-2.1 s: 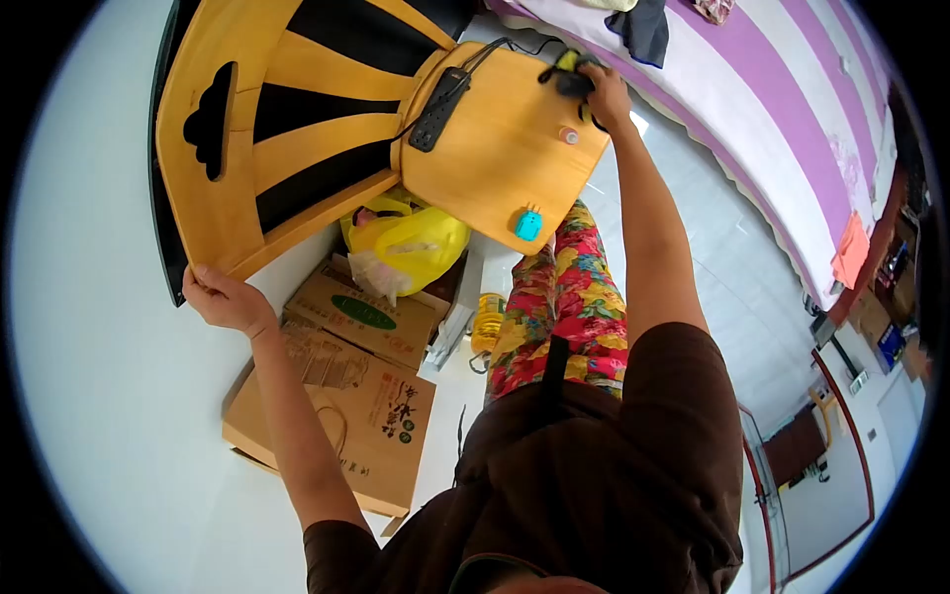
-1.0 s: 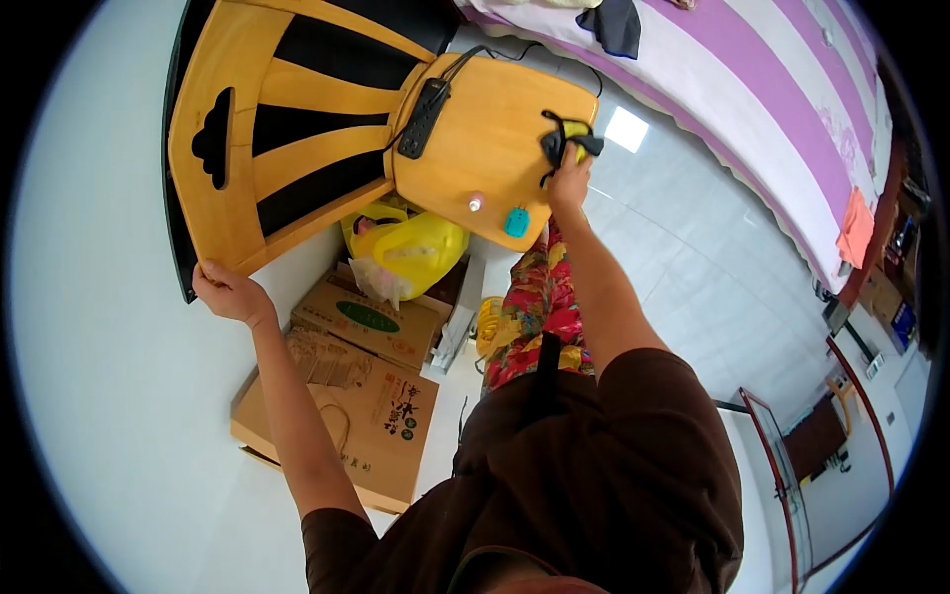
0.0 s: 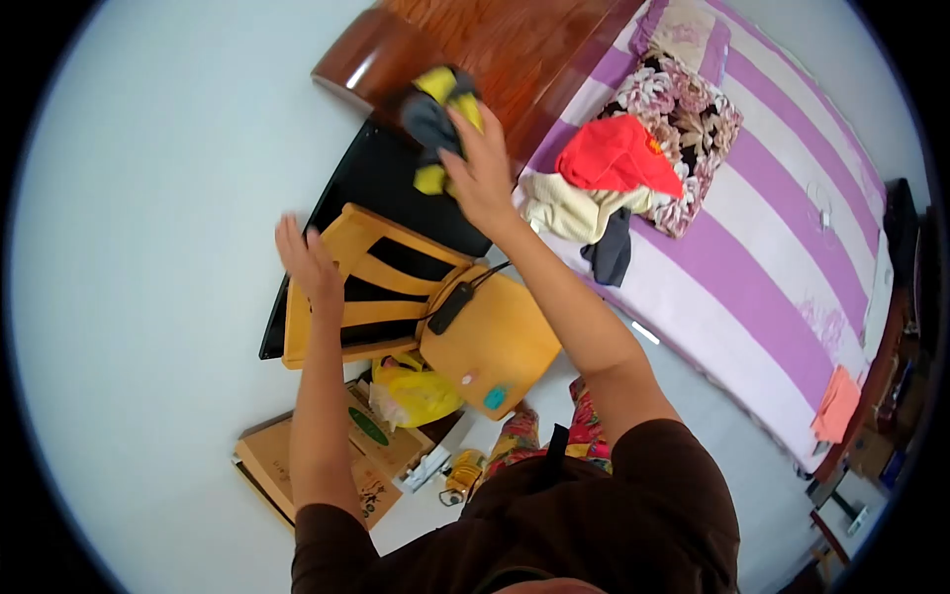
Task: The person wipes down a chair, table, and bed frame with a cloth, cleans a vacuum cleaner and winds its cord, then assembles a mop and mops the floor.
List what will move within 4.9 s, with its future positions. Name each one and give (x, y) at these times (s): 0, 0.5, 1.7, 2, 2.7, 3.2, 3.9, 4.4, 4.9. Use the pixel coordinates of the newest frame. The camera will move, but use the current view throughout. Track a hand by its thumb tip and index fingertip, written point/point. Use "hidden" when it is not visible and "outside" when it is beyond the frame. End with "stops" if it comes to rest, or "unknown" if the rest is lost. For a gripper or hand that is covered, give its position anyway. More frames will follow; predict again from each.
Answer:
yellow and gray cleaning cloth: (441, 125) outside (478, 76) (525, 11) outside outside outside outside outside
left hand: (312, 233)/(294, 215) (349, 11)/(335, 11) (361, 15)/(349, 30) (364, 16)/(352, 29) (359, 16)/(347, 26) stops
right hand: (443, 156)/(454, 113) outside (451, 81)/(473, 67) outside outside outside outside outside outside

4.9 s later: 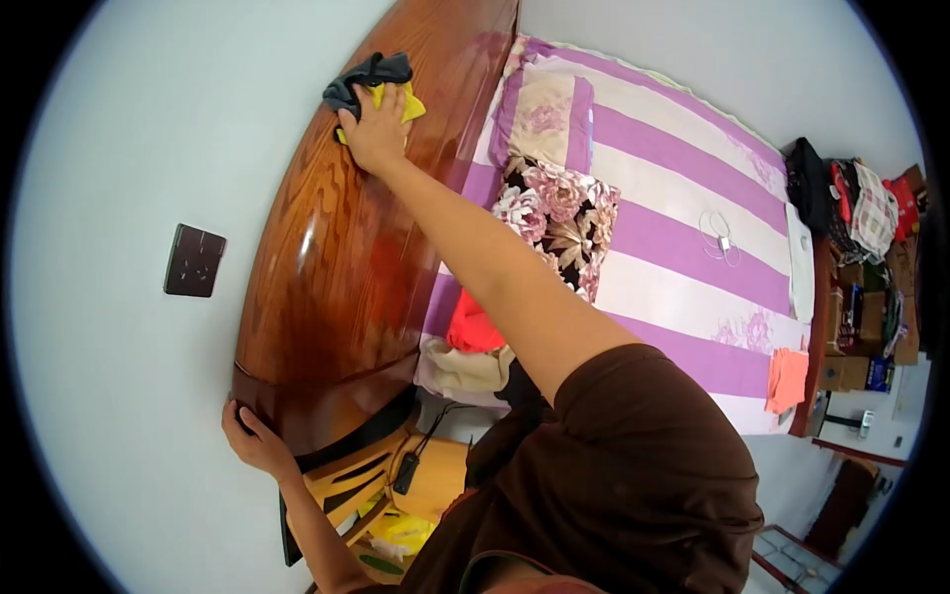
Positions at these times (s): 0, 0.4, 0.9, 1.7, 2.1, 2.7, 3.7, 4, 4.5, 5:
yellow and gray cleaning cloth: (374, 92) (397, 46) (430, 3) (472, 79) (428, 186) (493, 20) outside (494, 56) (429, 248) (495, 66)
left hand: (239, 409)/(232, 402) (239, 406)/(228, 399) (244, 398)/(219, 395) (385, 92)/(370, 59) (394, 92)/(371, 61) stops
right hand: (342, 112)/(361, 85) (366, 60)/(383, 39) (402, 16)/(412, 1) (463, 71)/(472, 72) (408, 195)/(420, 188) (490, 6)/(494, 10) outside (491, 45)/(495, 50) (444, 219)/(434, 240) (494, 59)/(494, 63)

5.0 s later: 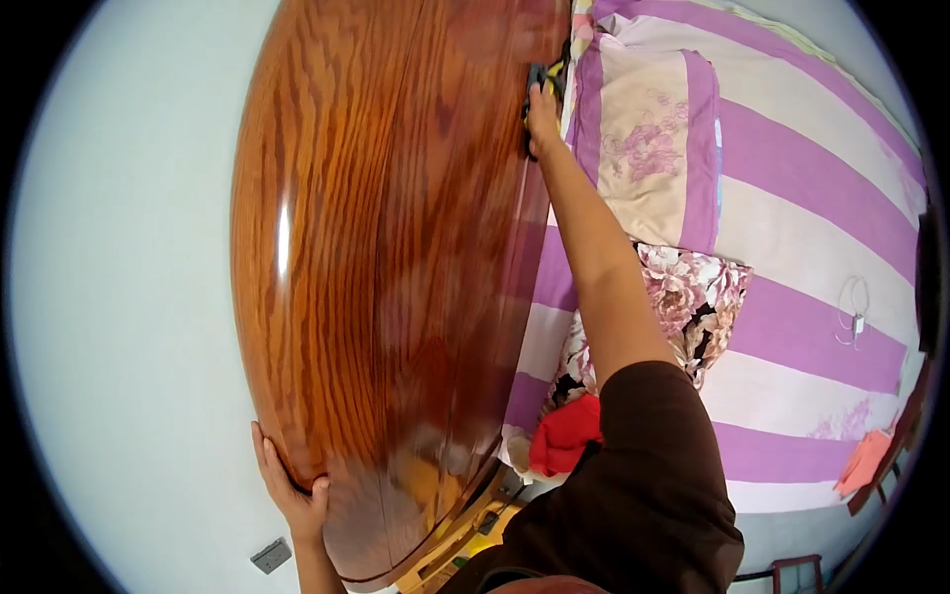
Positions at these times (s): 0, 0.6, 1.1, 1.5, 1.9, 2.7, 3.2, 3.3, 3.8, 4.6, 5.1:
yellow and gray cleaning cloth: (543, 92) (477, 329) (514, 121) (473, 454) (521, 283) (471, 460) (314, 397) (276, 440) (338, 579) (338, 566) (420, 543)
right hand: (536, 85)/(541, 81) (455, 365)/(474, 322) (490, 130)/(507, 102) (457, 466)/(468, 440) (510, 283)/(517, 266) (469, 437)/(466, 445) (300, 424)/(286, 381) (282, 460)/(260, 432) (369, 591)/(348, 593) (366, 565)/(340, 566) (430, 540)/(428, 544)

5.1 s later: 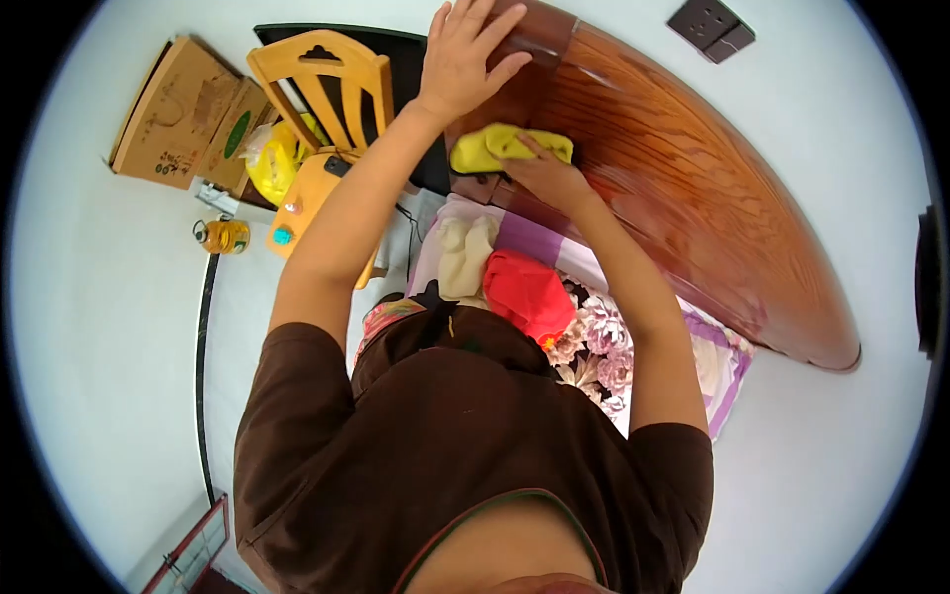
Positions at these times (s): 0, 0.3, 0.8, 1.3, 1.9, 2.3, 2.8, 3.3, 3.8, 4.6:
yellow and gray cleaning cloth: (508, 148) (635, 187) (677, 132) (721, 210) (483, 157) (435, 363) (366, 522) (341, 518) (346, 537) (351, 524)
left hand: (529, 47)/outside (543, 66)/(550, 14) (540, 70)/(546, 24) (547, 75)/(549, 27) (552, 89)/(554, 41) (529, 115)/(543, 66) (361, 385)/(381, 370) (413, 440)/(430, 431) (409, 486)/(421, 480) (478, 521)/(491, 520)
right hand: (527, 173)/(504, 159) (630, 213)/(613, 193) (640, 137)/(668, 130) (689, 192)/(711, 210) (497, 158)/(507, 162) (444, 366)/(462, 336) (378, 528)/(378, 521) (347, 530)/(351, 524) (351, 546)/(355, 540) (348, 530)/(354, 524)

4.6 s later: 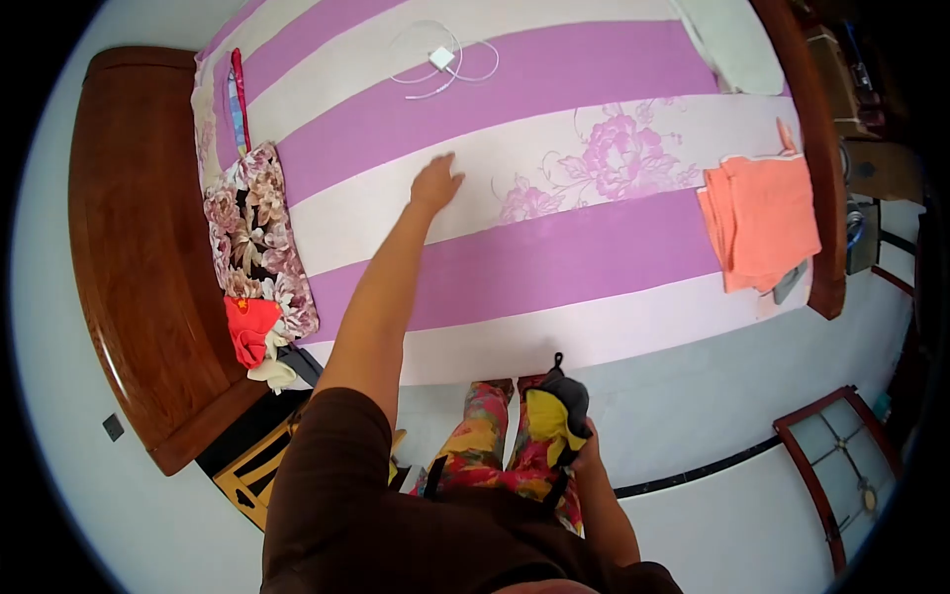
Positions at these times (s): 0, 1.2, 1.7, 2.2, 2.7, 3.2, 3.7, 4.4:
yellow and gray cleaning cloth: (555, 416) (543, 415) (525, 427) (477, 588) outside outside (763, 587) (862, 502)
white charger with cable: (441, 59) (474, 111) (499, 256) (437, 359) (415, 451) outside (812, 561) hidden
left hand: (461, 176)/(450, 153) (521, 360)/(529, 346) (499, 485)/(512, 476) (524, 396)/(542, 369) (488, 353)/(486, 347) (547, 348)/(552, 343) unknown
right hand: (581, 414)/(562, 405) (568, 409)/(546, 401) (531, 437)/(526, 427) outside unknown

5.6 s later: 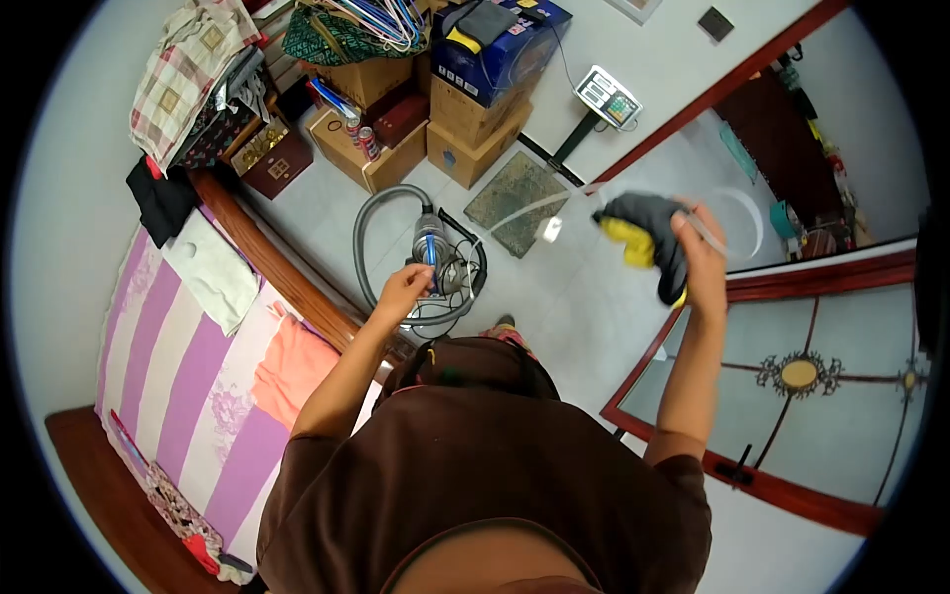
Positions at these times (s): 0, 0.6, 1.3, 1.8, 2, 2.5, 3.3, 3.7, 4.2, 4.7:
yellow and gray cleaning cloth: (647, 238) outside (523, 19) (537, 30) (548, 34) (512, 126) (495, 269) (501, 275) (520, 268) (545, 232)
white charger with cable: (594, 200) outside outside outside outside outside hidden hidden hidden hidden
gray and blue canister vacuum cleaner: (435, 258) (435, 258) (435, 258) (435, 258) (435, 258) (435, 258) (427, 253) (429, 253) (450, 252) (490, 232)
left hand: (428, 272)/(434, 272) (403, 309)/(407, 311) (452, 322)/(455, 325) (472, 340)/(470, 342) (466, 338)/(465, 341) (472, 321)/(470, 326) (439, 258)/(424, 259) (438, 254)/(430, 258) (460, 250)/(459, 258) (510, 226)/(511, 230)
right hand: (676, 218)/(668, 207) outside outside (527, 24)/(506, 8) (538, 22)/(521, 20) (512, 108)/(493, 109) (509, 262)/(500, 265) (513, 272)/(504, 273) (534, 265)/(525, 264) (558, 225)/(550, 224)

